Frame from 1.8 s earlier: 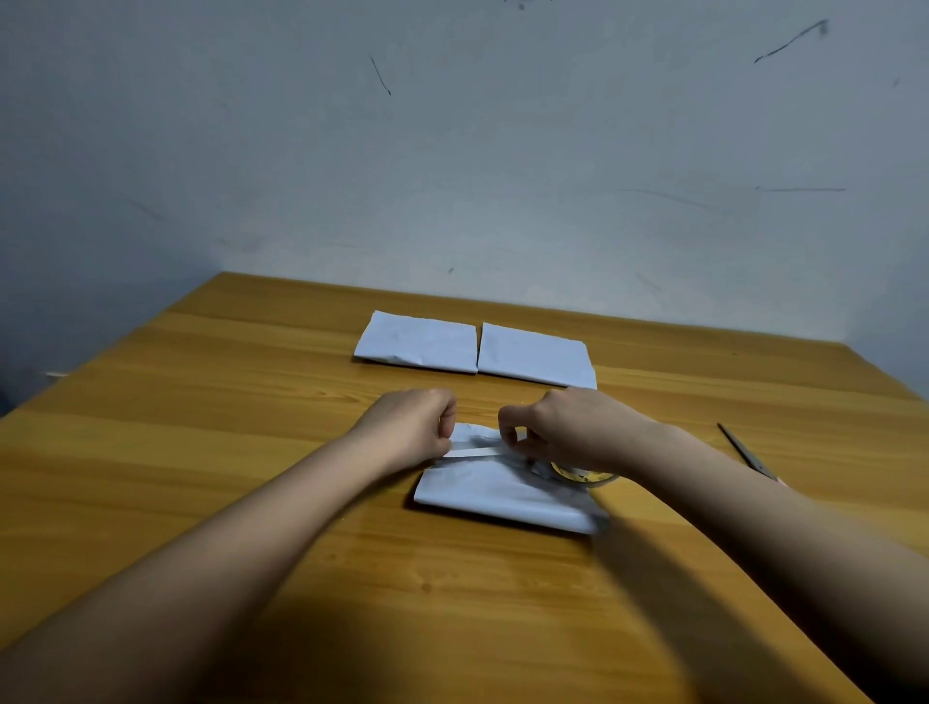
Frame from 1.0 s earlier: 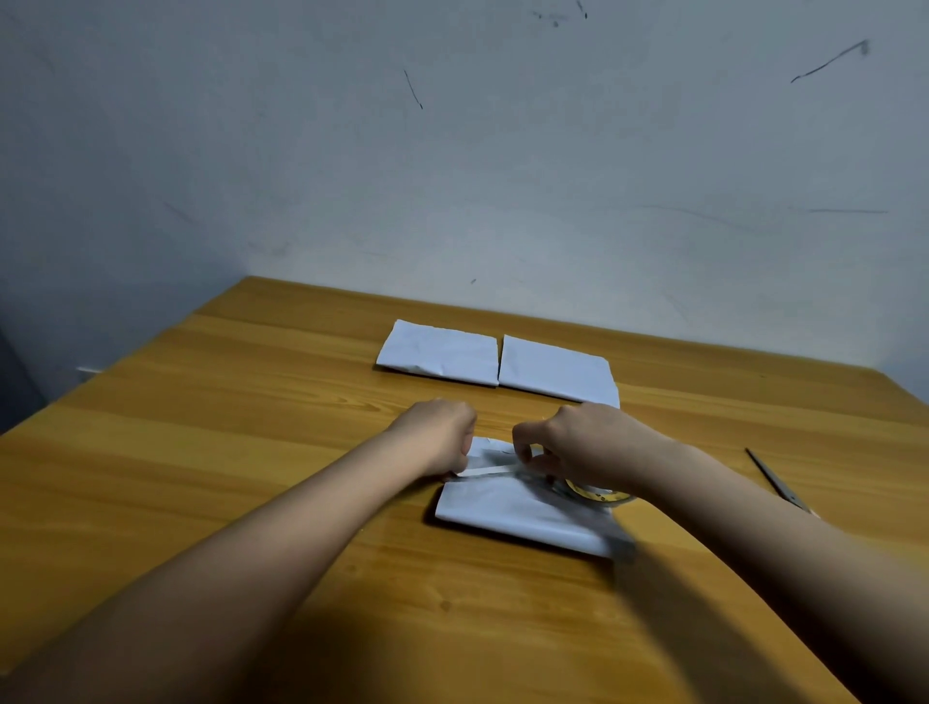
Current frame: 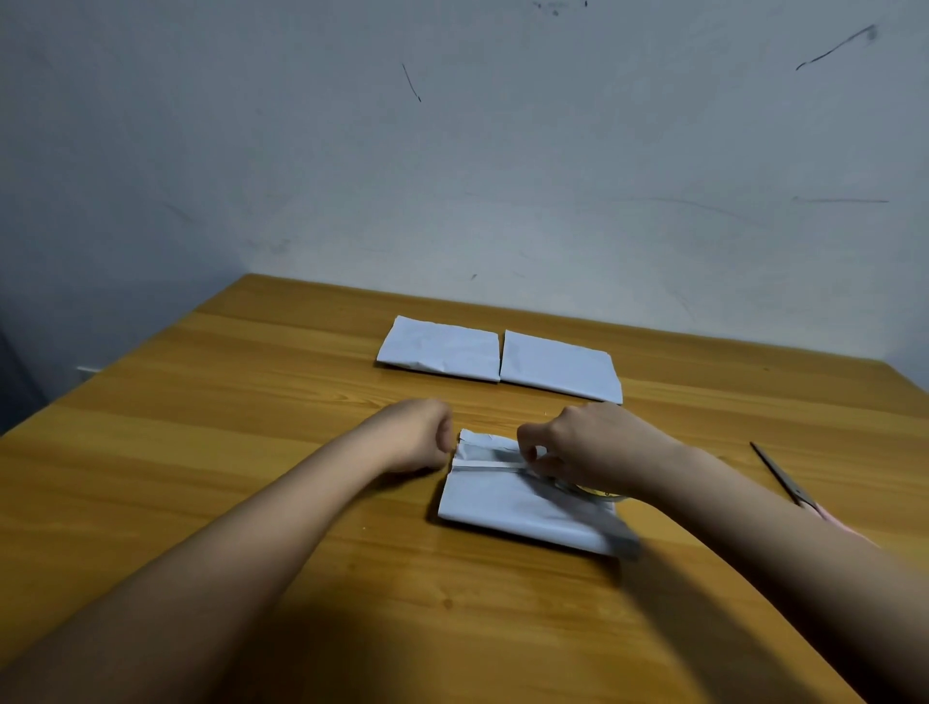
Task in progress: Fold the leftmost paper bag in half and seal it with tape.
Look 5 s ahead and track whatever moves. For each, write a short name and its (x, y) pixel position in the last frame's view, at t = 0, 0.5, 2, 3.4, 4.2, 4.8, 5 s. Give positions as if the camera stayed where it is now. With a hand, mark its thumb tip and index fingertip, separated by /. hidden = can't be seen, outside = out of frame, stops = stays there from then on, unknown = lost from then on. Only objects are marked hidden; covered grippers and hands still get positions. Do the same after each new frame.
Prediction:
roll of white tape: (595, 491) (599, 493) (643, 494) (662, 490) (666, 501) (669, 502) (654, 495)
left hand: (441, 447)/(449, 444) (495, 459)/(523, 460) (544, 504)/(555, 461) (591, 512)/(557, 487) (586, 517)/(567, 498) (610, 515)/(604, 472) (615, 520)/(599, 477)
right hand: (526, 449)/(524, 448) (529, 452)/(523, 446) (590, 452)/(581, 459) (607, 462)/(601, 459) (611, 476)/(604, 470) (614, 468)/(609, 463) (609, 460)/(601, 448)

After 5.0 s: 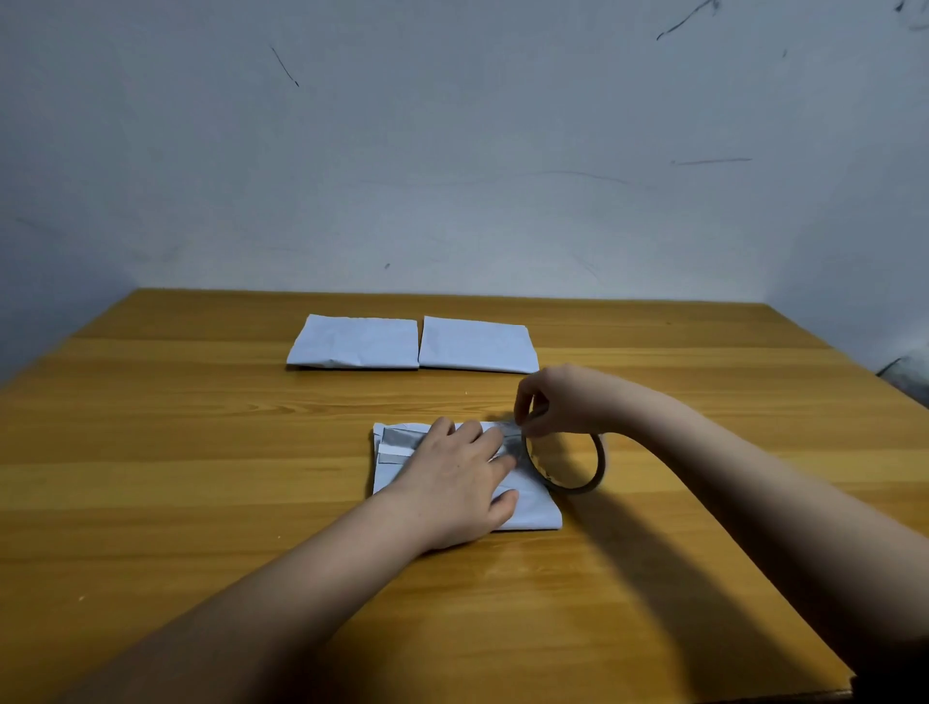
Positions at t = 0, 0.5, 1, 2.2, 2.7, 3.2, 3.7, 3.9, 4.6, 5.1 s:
roll of white tape: (565, 453) (563, 436) (554, 433) (567, 425) stops
pink-handled scissors: (691, 420) (691, 420) (691, 420) (691, 420) (755, 445) (799, 543) (656, 601) (641, 593) (620, 565) (621, 570)
left hand: (523, 483)/(515, 445) (525, 483)/(512, 450) (523, 482)/(520, 442) (534, 415)/(538, 409) stops
right hand: (521, 428)/(514, 417) (515, 421)/(507, 413) (520, 417)/(512, 418) (708, 395)/(696, 395) (709, 441)/(745, 463) (703, 532)/(711, 554) (598, 557)/(632, 586) (581, 550)/(624, 586) (567, 522)/(605, 560) (571, 525)/(608, 557)

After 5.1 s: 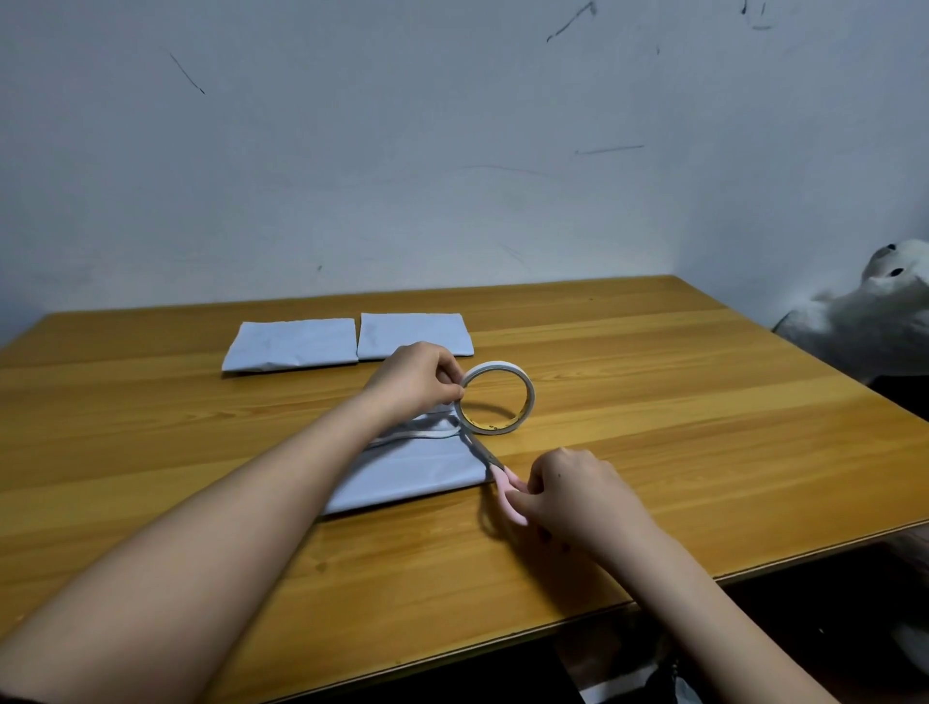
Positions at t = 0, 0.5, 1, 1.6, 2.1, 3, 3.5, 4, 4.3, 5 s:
white folded paper bag: (408, 462) (408, 462) (427, 459) (427, 460) (444, 431) (444, 431) (444, 431) (414, 454) (404, 455) (403, 454)
roll of white tape: (493, 398) (499, 347) (441, 367) (444, 365) (514, 348) (590, 397) stops
pink-handled scissors: (496, 467) (515, 450) (509, 464) (539, 440) (605, 403) (640, 396) (637, 398) stops
white tape backing strip: hidden hidden hidden (446, 422) (446, 422) (446, 422) (446, 422) (443, 422) (412, 426) (413, 422)
left hand: (463, 393)/(464, 385) (468, 356)/(463, 349) (420, 377)/(418, 381) (422, 375)/(420, 378) (501, 363)/(494, 359) (561, 385)/(571, 384) (555, 388)/(554, 387) (430, 416)/(435, 410) (419, 432)/(422, 417) (405, 431)/(408, 427)
right hand: (503, 477)/(538, 501) (527, 478)/(558, 498) (521, 482)/(556, 516) (553, 464)/(576, 489) (621, 423)/(636, 450) (652, 389)/(676, 400) (649, 386)/(669, 391) (475, 426)/(473, 418) (457, 438)/(455, 421) (461, 423)/(474, 425)

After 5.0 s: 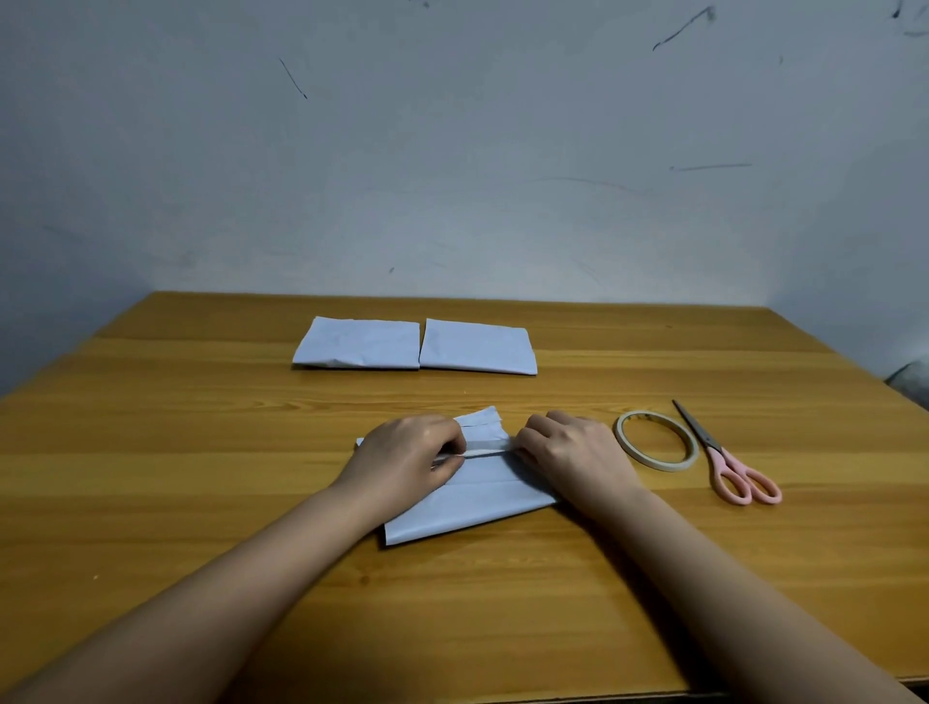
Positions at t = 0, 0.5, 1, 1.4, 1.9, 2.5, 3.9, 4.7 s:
white folded paper bag: (460, 482) (435, 486) (392, 502) (388, 502) (384, 500) (388, 504) (397, 498) (400, 491)
white tape backing strip: (476, 453) (421, 465) hidden hidden hidden hidden hidden hidden
left hand: (460, 449)/(463, 445) (400, 477)/(396, 437) (395, 484)/(389, 441) (394, 488)/(388, 438) (362, 460)/(365, 478) (370, 449)/(368, 458) (371, 468)/(370, 467) (375, 466)/(371, 470)
right hand: (518, 447)/(531, 451) (457, 455)/(458, 435) (383, 466)/(384, 462) (389, 462)/(392, 457) (397, 439)/(402, 439) (391, 445)/(400, 447) (367, 456)/(369, 464) (374, 450)/(377, 462)

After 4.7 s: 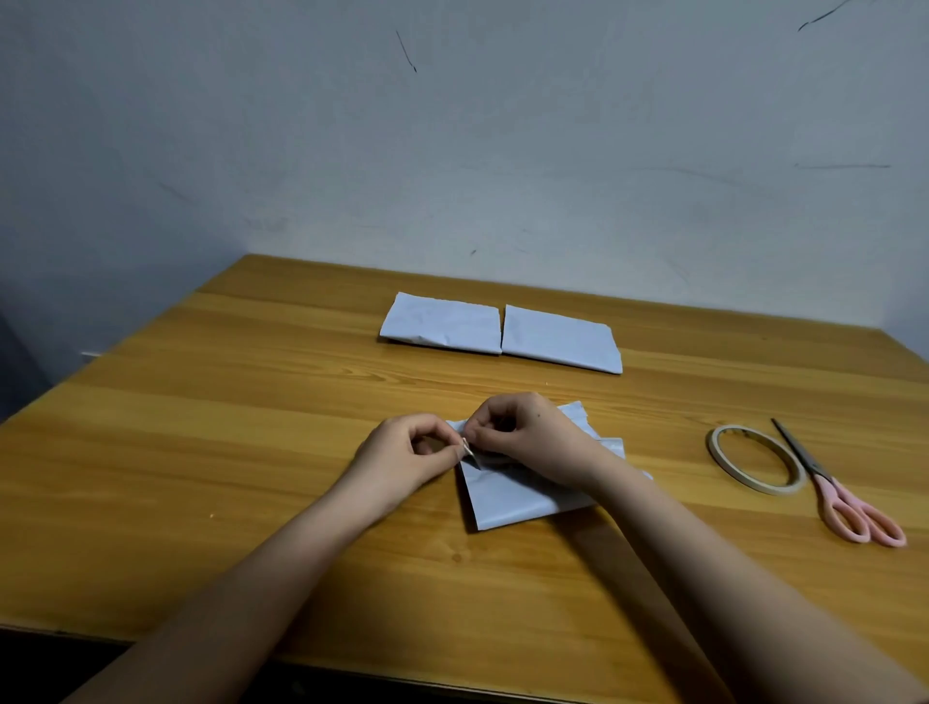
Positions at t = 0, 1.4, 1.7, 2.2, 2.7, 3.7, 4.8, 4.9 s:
white folded paper bag: (533, 479) (524, 493) (520, 489) (517, 497) (521, 489) (524, 487) (530, 481) (531, 480)
left hand: (466, 447)/(464, 451) (460, 437)/(460, 442) (450, 428)/(457, 436) (471, 436)/(474, 437) (465, 430)/(468, 432) (462, 434)/(472, 443) (466, 431)/(469, 435) (466, 431)/(471, 433)
right hand: (468, 432)/(469, 444) (462, 460)/(464, 439) (467, 425)/(482, 425) (477, 434)/(481, 435) (467, 424)/(470, 424) (469, 427)/(472, 430) (474, 420)/(476, 431) (477, 422)/(477, 429)

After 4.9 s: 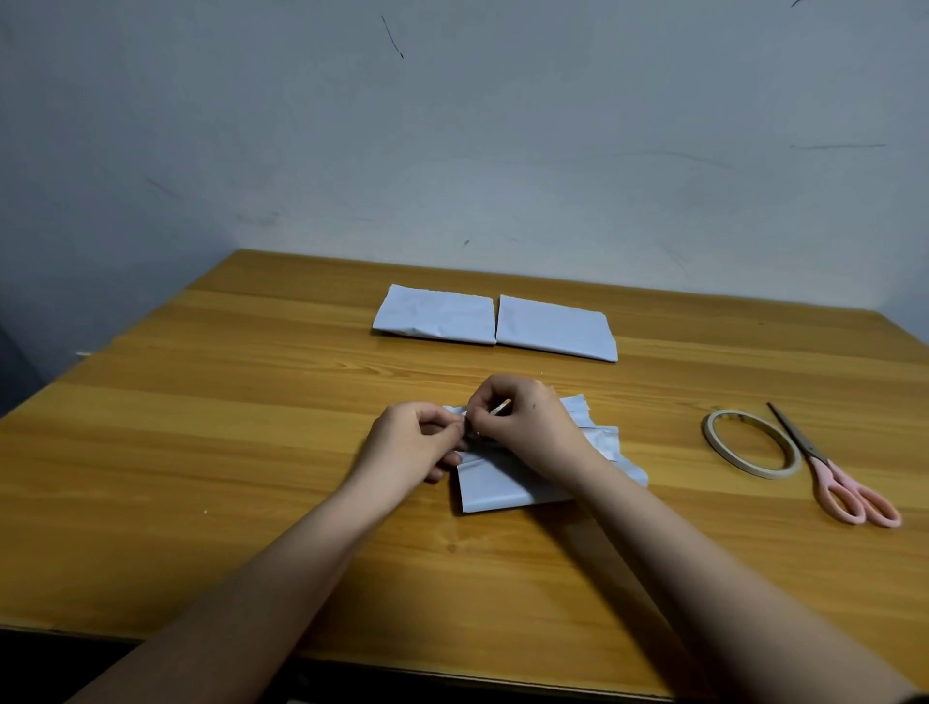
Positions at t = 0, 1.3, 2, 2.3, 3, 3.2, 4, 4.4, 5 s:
white folded paper bag: (525, 469) (531, 456) (530, 455) (530, 455) (529, 455) (515, 435) stops
white tape backing strip: (499, 408) (561, 402) (642, 416) (675, 416) (680, 404) (681, 401) (889, 453) outside outside
left hand: (460, 422)/(465, 424) (457, 422)/(453, 435) (465, 439)/(453, 449) (465, 442)/(452, 454) (466, 440)/(440, 432) (458, 447)/(420, 414) (878, 450)/(879, 450) outside outside
right hand: (471, 412)/(470, 419) (591, 391)/(591, 393) (679, 395)/(678, 399) (727, 391)/(736, 399) (710, 355)/(709, 353) (708, 350)/(707, 344) outside outside outside

